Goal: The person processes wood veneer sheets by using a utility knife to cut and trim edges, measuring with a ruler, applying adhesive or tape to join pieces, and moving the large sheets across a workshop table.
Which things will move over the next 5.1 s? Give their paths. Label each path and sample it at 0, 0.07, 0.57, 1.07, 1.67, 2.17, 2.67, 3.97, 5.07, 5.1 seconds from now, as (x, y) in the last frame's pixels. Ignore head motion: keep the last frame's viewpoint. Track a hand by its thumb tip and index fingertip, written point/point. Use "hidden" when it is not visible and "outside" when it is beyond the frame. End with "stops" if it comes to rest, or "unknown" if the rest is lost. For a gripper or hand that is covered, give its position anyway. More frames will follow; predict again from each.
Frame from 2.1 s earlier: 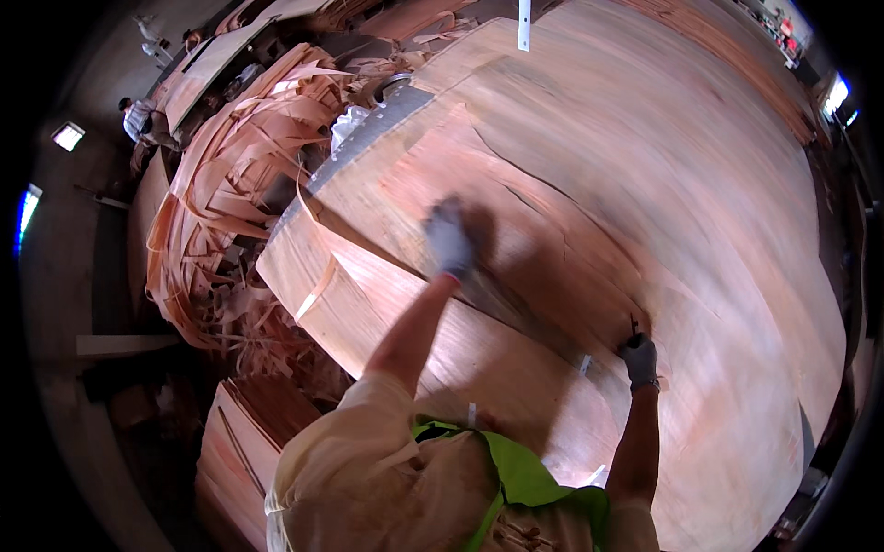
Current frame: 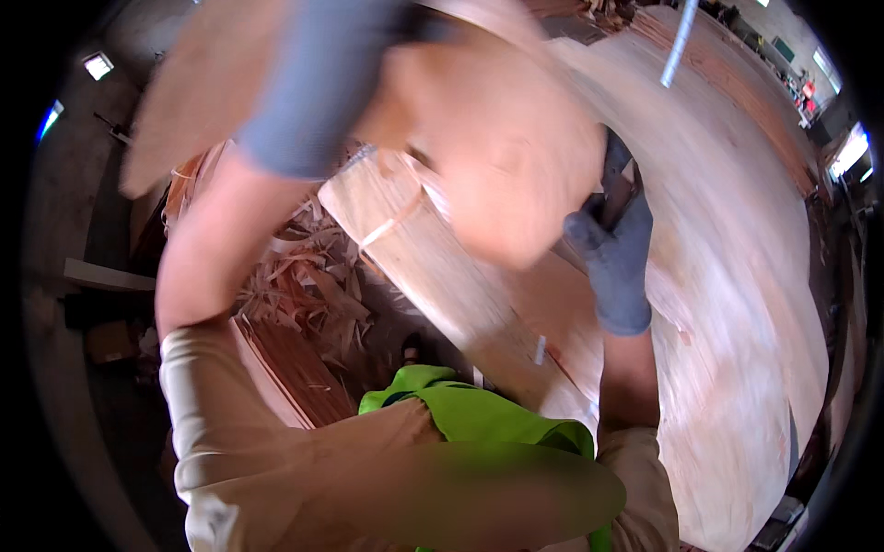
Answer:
dark utility knife: (617, 186) (572, 182) hidden (703, 380) (565, 297) (522, 266) (523, 262) (539, 259) (582, 216) (580, 215)
pinkish wood veneer sheet: (477, 145) (480, 135) (743, 315) (816, 426) (489, 304) (460, 275) (457, 261) (456, 250) (473, 223) (468, 222)
thin curled veneer strip: (389, 222) (389, 222) (389, 222) (389, 222) (389, 222) (308, 243) (257, 259) hidden hidden hidden
left hand: outside (500, 10)/(505, 4) (376, 182)/(378, 156) (400, 156)/(407, 157) (406, 149)/(412, 132) (387, 205)/(386, 207) (206, 183)/(197, 175) (370, 207)/(385, 217) (401, 207)/(405, 210) (396, 203)/(401, 204)
right hand: (570, 192)/(601, 148) (522, 172)/(561, 129) unknown

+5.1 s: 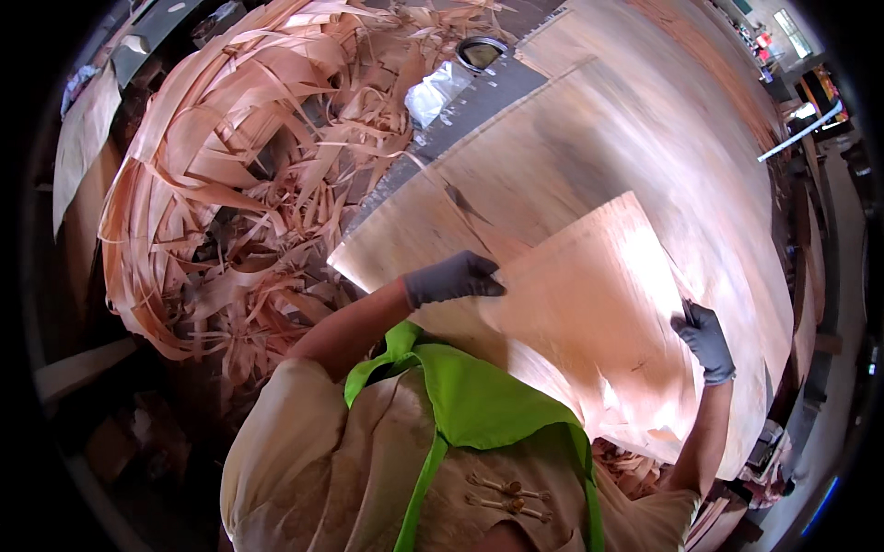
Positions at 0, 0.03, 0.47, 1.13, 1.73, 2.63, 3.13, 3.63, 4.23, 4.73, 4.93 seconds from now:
dark utility knife: (688, 312) (683, 305) (553, 219) (537, 209) (537, 199) (485, 177) (543, 309) (478, 240) (432, 226) (511, 262) (564, 270)
pinkish wood veneer sheet: (594, 317) (586, 313) (484, 255) (499, 261) (496, 249) (483, 244) (491, 242) (461, 222) (461, 218) (477, 236) (483, 236)
left hand: (502, 294)/(498, 289) (494, 288)/(492, 282) (395, 218)/(394, 196) (469, 220)/(458, 184) (466, 210)/(454, 181) (454, 175)/(456, 155) (455, 174)/(458, 153) (439, 256)/(444, 241) (395, 234)/(397, 216) (418, 248)/(427, 220) (416, 249)/(426, 218)
right hand: (672, 318)/(673, 318) (665, 311)/(667, 312) (546, 231)/(553, 226) (533, 222)/(540, 216) (537, 208)/(547, 201) (494, 188)/(500, 187) (548, 324)/(551, 323) (485, 253)/(488, 246) (445, 235)/(448, 236) (526, 269)/(530, 264) (573, 278)/(574, 272)

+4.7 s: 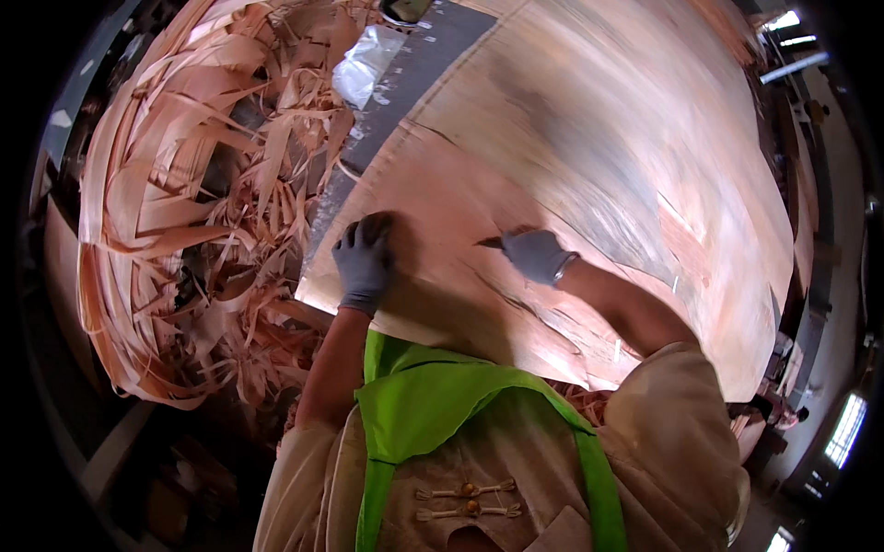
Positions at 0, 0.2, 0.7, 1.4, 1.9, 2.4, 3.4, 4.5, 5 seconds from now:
dark utility knife: (493, 243) (554, 238) (564, 224) (588, 262) (511, 325) (560, 395) (800, 125) (677, 296) (592, 449)
pinkish wood veneer sheet: (449, 228) (454, 226) (458, 227) (443, 204) (431, 196) (431, 190) (424, 196) stops
long tapered veneer offcut: hidden hidden hidden (527, 209) (464, 279) (528, 356) hidden hidden hidden
white perforated tape strip: (791, 68) (791, 68) (791, 68) (791, 68) (791, 68) (791, 68) (791, 68) (773, 343) (584, 456)
left hand: (386, 255)/(388, 221) (385, 255)/(386, 219) (383, 252)/(386, 216) (389, 248)/(392, 220) (384, 238)/(388, 212) (386, 217)/(376, 218) (358, 213)/(353, 192) (845, 254)/(825, 251) (585, 481)/(594, 483)
right hand: (511, 248)/(514, 241) (565, 247)/(566, 238) (565, 235)/(574, 230) (584, 279)/(586, 259) (525, 329)/(528, 331) (557, 405)/(560, 407) (794, 116)/(793, 115) (642, 289)/(638, 288) (571, 449)/(589, 431)

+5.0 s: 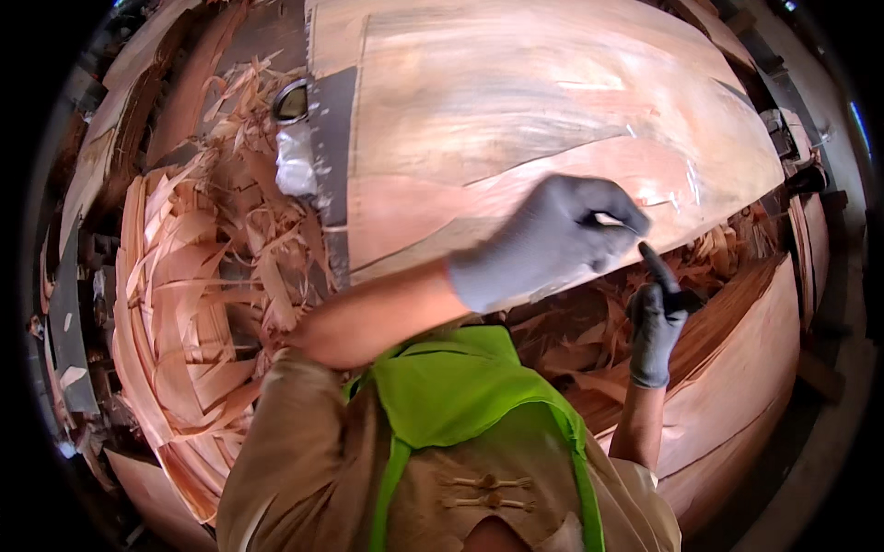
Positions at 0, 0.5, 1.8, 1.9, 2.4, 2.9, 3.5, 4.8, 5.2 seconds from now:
dark utility knife: (660, 270) (743, 392) (468, 292) (468, 292) (412, 295) (394, 245) (441, 229) (401, 168) (396, 221)
white perforated tape strip: (604, 221) (618, 366) (445, 300) (445, 301) (390, 299) (419, 309) (404, 316) (399, 254) (372, 265)
left hand: (634, 238)/(642, 233) (377, 307)/(368, 296) (367, 286)/(356, 272) (362, 280)/(348, 264) (364, 279)/(348, 260) (368, 279)/(374, 262) (379, 274)/(391, 253) (362, 197)/(378, 178) (363, 192)/(382, 182)
right hand: (645, 284)/(645, 259) (703, 377)/(701, 382) (455, 307)/(449, 300) (455, 308)/(450, 301) (401, 306)/(402, 311) (385, 262)/(382, 258) (424, 248)/(426, 250) (386, 186)/(386, 192) (384, 233)/(380, 238)

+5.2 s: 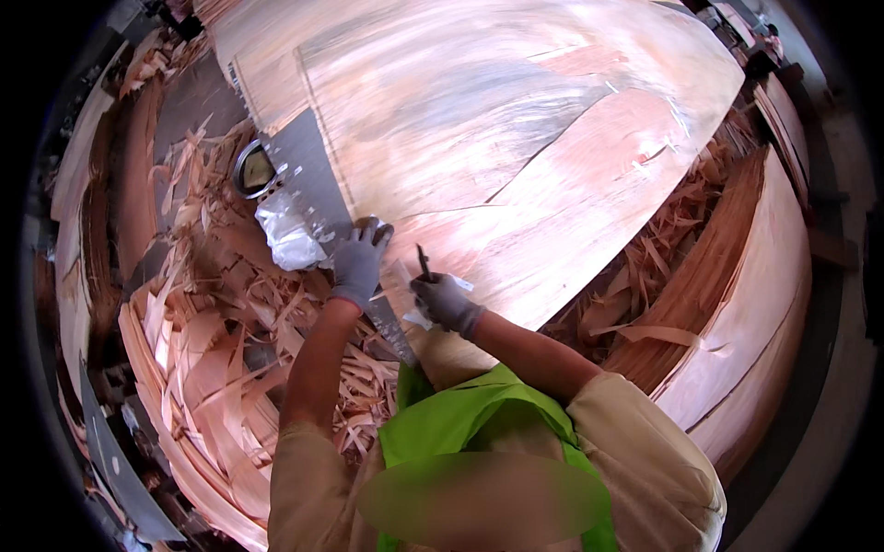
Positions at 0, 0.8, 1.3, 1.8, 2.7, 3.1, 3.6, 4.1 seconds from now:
dark utility knife: (424, 264) (526, 195) (538, 229) (525, 254) (600, 199) (607, 204) (567, 136) (580, 111)
white perforated tape strip: (418, 317) (504, 216) (514, 241) (510, 288) (596, 204) (592, 204) (564, 152) (576, 125)
left hand: (375, 246)/(390, 228) (476, 212)/(493, 190) (482, 222)/(497, 205) (491, 243)/(507, 236) (583, 212)/(591, 197) (568, 195)/(572, 182) (549, 161)/(556, 143) (563, 133)/(568, 115)
right hand: (417, 281)/(415, 288) (506, 210)/(503, 214) (519, 242)/(522, 251) (507, 266)/(505, 274) (601, 212)/(598, 218) (599, 214)/(597, 220) (561, 148)/(563, 158) (574, 123)/(579, 134)

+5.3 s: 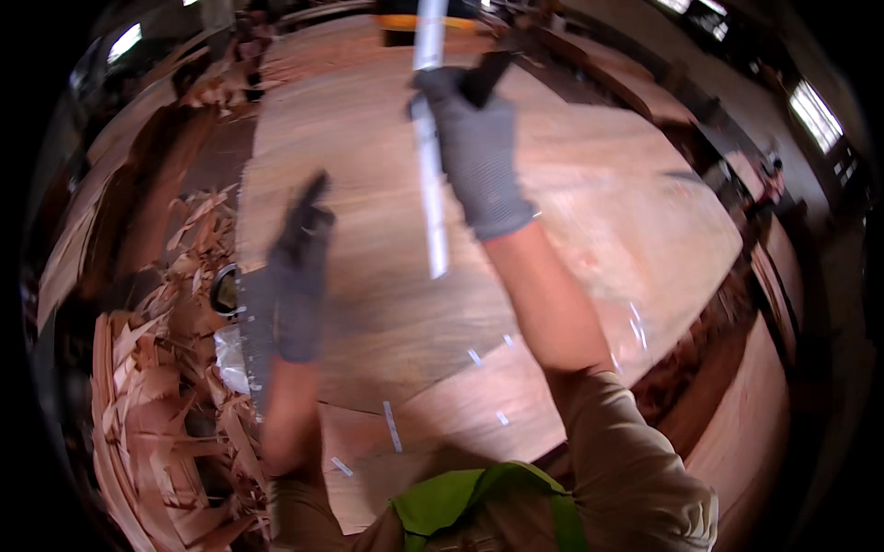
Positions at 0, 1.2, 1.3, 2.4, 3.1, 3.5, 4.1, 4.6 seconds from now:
dark utility knife: (486, 76) (505, 270) (503, 271) (563, 288) (572, 316) (559, 250) (556, 264) (630, 282)
white perforated tape strip: (431, 179) (492, 289) (489, 290) (546, 292) (553, 314) (543, 253) (547, 269) (616, 284)
left hand: (338, 217)/(332, 181) (461, 277)/(467, 258) (461, 275)/(467, 256) (513, 286)/(523, 274) (542, 296)/(553, 290) (530, 261)/(529, 243) (536, 255)/(540, 252) (599, 268)/(595, 265)
right hand: (429, 79)/(420, 93) (491, 278)/(489, 285) (488, 278)/(487, 284) (552, 301)/(549, 300) (561, 321)/(558, 329) (550, 257)/(549, 262) (551, 268)/(547, 275) (620, 285)/(620, 284)

